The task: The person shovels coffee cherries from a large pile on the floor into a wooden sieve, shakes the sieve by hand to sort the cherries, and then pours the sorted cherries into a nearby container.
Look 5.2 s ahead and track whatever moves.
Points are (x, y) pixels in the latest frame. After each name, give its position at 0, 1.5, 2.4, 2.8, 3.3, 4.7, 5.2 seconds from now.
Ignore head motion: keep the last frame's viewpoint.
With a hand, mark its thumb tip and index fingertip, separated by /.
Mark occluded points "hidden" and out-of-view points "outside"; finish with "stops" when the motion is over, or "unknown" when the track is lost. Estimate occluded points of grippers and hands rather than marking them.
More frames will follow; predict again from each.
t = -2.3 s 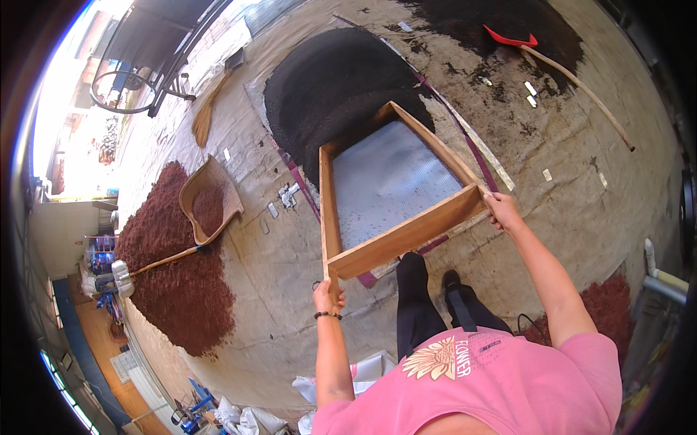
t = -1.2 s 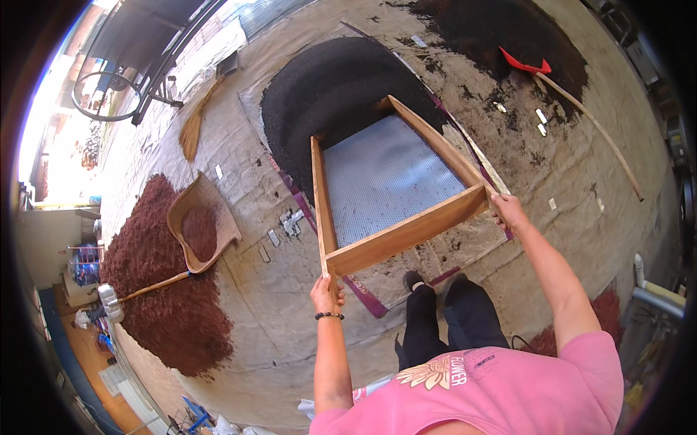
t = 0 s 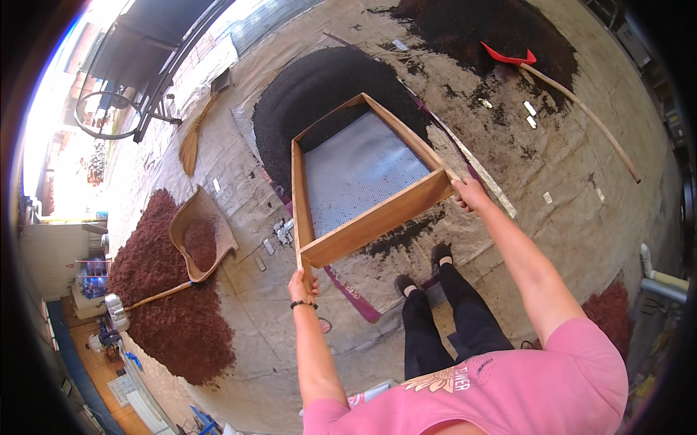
rectangular wooden sieve with mesh bottom: (364, 177) (404, 142) stops
red shovel with long wooden handle: (558, 86) (558, 86) (558, 86) (559, 84) (554, 89) (536, 98) (553, 111)
left hand: (300, 269)/(305, 269) (391, 340)/(390, 340) (468, 213)/(464, 210) (502, 129)/(500, 131) (547, 107)/(544, 111) (551, 108)/(550, 109) (567, 123)/(566, 124)
right hand: (454, 180)/(456, 187) (493, 264)/(492, 267) (642, 185)/(646, 179) (609, 183)/(610, 186) (598, 200)/(599, 204) (594, 255)/(593, 256) (633, 264)/(634, 263)

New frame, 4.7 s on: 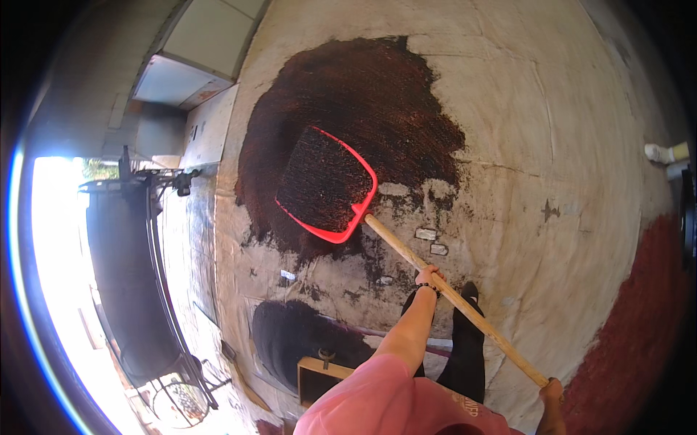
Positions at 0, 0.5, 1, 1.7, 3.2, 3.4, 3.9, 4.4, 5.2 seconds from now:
red shovel with long wooden handle: (414, 260) (434, 294) (429, 335) (382, 376) (379, 367) (404, 339) (439, 335) (356, 286) (368, 281)
left hand: (435, 267)/(435, 269) (457, 296)/(457, 297) (434, 331)/(438, 333) (376, 370)/(379, 372) (382, 359)/(386, 361) (420, 336)/(422, 337) (467, 342)/(466, 344) (375, 298)/(376, 299) (391, 296)/(391, 297)
right hand: (547, 389)/(548, 385) (609, 363)/(614, 356) (637, 286)/(636, 283) (540, 367)/(528, 359) (584, 352)/(585, 346) (586, 390)/(590, 385) outside (437, 422)/(443, 419) (470, 407)/(473, 405)

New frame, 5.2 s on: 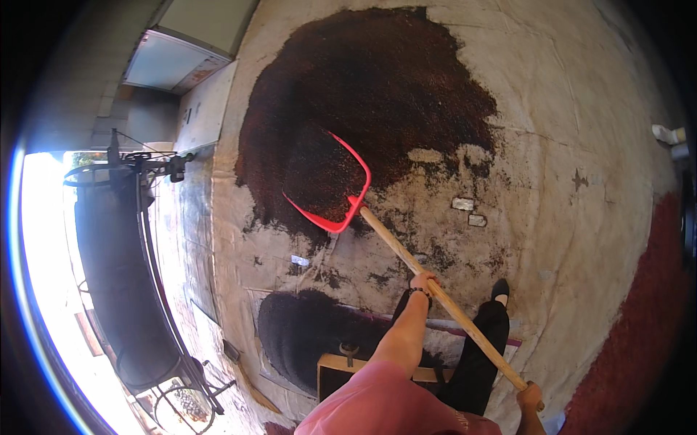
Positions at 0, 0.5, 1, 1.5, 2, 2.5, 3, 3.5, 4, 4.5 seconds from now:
red shovel with long wooden handle: (405, 257) (431, 280) (463, 329) (450, 357) (418, 387) (388, 406) (379, 423) (423, 408) (521, 311) (587, 251)
left hand: (432, 272)/(432, 273) (471, 293)/(469, 292) (494, 315)/(499, 316) (473, 330)/(474, 332) (431, 357)/(433, 359) (404, 376)/(407, 379) (392, 395)/(400, 397) (428, 382)/(434, 385) (528, 295)/(528, 296) (596, 273)/(595, 275)
right hand: (524, 390)/(526, 388) (586, 369)/(587, 364) (647, 315)/(647, 310) (664, 241)/(660, 237) (639, 297)/(633, 292) (617, 341)/(610, 344) (613, 350)/(604, 348) (635, 316)/(633, 312) (640, 377)/(645, 370) unknown

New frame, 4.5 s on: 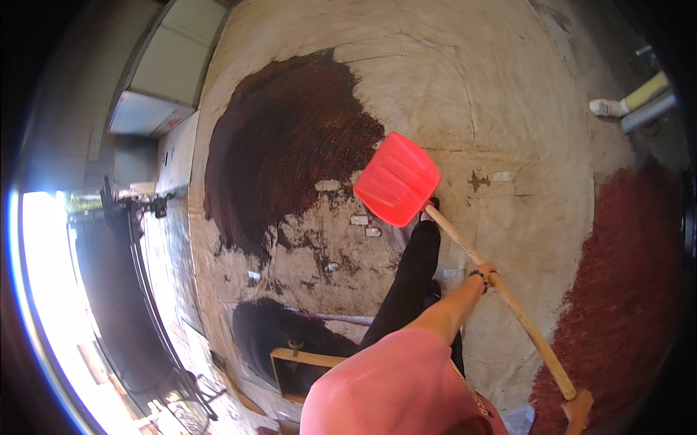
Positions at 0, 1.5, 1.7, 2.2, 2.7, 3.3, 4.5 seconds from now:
red shovel with long wooden handle: (468, 249) (389, 198) (385, 213) (383, 274) (380, 338) (356, 366) (333, 380)
left hand: (495, 268)/(495, 269) (429, 214)/(430, 215) (431, 225)/(431, 226) (434, 269)/(434, 271) (417, 324)/(418, 324) (370, 352)/(373, 352) (343, 370)/(348, 374)
right hand: (564, 405)/(576, 398) (561, 284)/(561, 282) (566, 293)/(566, 289) (582, 292)/(583, 287) (570, 295)/(568, 290) (508, 337)/(506, 330) (498, 326)/(491, 321)

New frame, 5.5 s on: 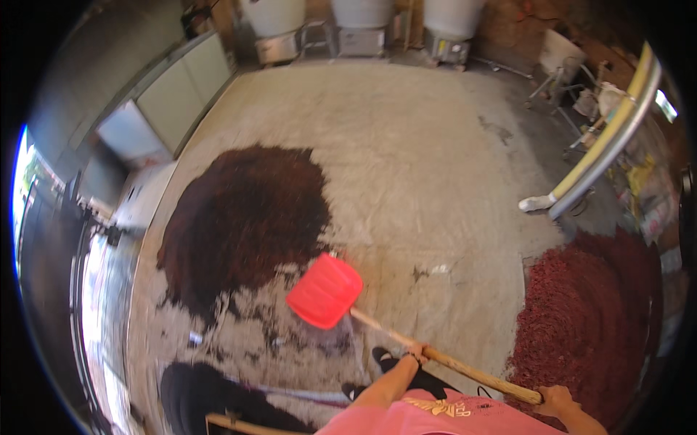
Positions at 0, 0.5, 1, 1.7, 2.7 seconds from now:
red shovel with long wooden handle: (399, 338) (381, 321) (321, 262) stops
left hand: (428, 343)/(429, 342) (385, 338)/(387, 343) (318, 409)/(317, 402) outside outside
right hand: (531, 409)/(539, 398) (483, 396)/(497, 395) (388, 307)/(398, 312) (436, 333)/(432, 322) (414, 418)/(410, 414)

